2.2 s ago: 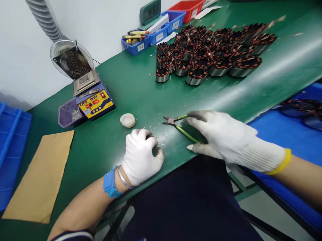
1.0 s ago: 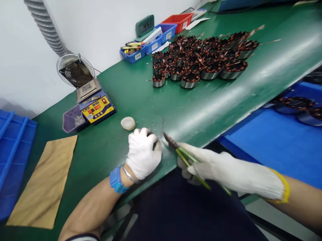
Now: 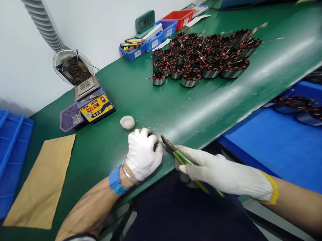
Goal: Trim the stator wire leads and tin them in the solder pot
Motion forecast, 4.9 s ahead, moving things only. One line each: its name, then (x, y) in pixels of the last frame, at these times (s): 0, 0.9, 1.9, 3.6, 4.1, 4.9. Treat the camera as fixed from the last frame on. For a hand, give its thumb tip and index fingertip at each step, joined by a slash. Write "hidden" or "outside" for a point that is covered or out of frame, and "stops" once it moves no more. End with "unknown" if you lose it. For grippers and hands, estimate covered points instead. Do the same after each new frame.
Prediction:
green-handled cutting pliers: (181, 157) (182, 156) (171, 147) hidden (175, 153) (175, 151)
left hand: (157, 141)/(156, 145) (159, 148)/(158, 151) (149, 140)/(149, 138) (149, 144)/(152, 148) (150, 145)/(153, 149) (152, 145)/(152, 144)
right hand: (177, 169)/(166, 153) (175, 164)/(172, 159) (166, 160)/(161, 151) unknown

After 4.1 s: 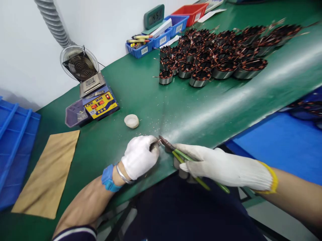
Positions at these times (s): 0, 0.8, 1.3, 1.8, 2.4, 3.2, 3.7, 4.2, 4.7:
green-handled cutting pliers: (180, 155) (180, 153) (193, 119) (192, 123) stops
copper-wound stator: (152, 145) (152, 144) (154, 147) (164, 121) (149, 113) (149, 112) (142, 110) (154, 112) (152, 115)
small round white flux dish: (132, 121) (132, 121) (132, 121) (132, 121) (136, 119) (138, 120) (136, 121) (138, 121) (140, 122)
left hand: (153, 145)/(156, 150) (155, 146)/(155, 144) (158, 153)/(149, 148) unknown
right hand: (176, 170)/(171, 160) (178, 164)/(171, 158) (175, 137)/(173, 118) (161, 131)/(158, 108) (149, 122)/(145, 104) (149, 121)/(151, 112) (141, 120)/(148, 109) (152, 121)/(157, 107) (150, 122)/(156, 110)

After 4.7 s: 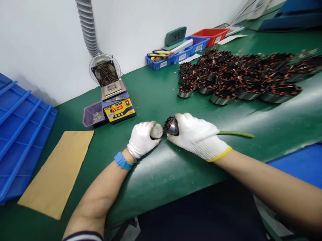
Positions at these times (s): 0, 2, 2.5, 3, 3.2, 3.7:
copper-wound stator: (171, 127) (119, 70) (109, 82) (107, 68) (107, 71) (110, 72)
left hand: (158, 137)/(155, 124) (166, 141)/(154, 118) (161, 132)/(149, 114) stops
right hand: (169, 133)/(175, 121) (116, 60)/(116, 64) (101, 75)/(105, 77) (102, 75)/(105, 63) (106, 80)/(107, 67) (108, 82)/(110, 68)

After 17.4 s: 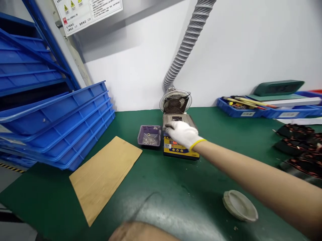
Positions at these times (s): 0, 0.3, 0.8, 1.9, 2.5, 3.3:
right hand: (168, 129)/(166, 128) (169, 130)/(166, 127) (211, 158)/(202, 143) outside outside outside

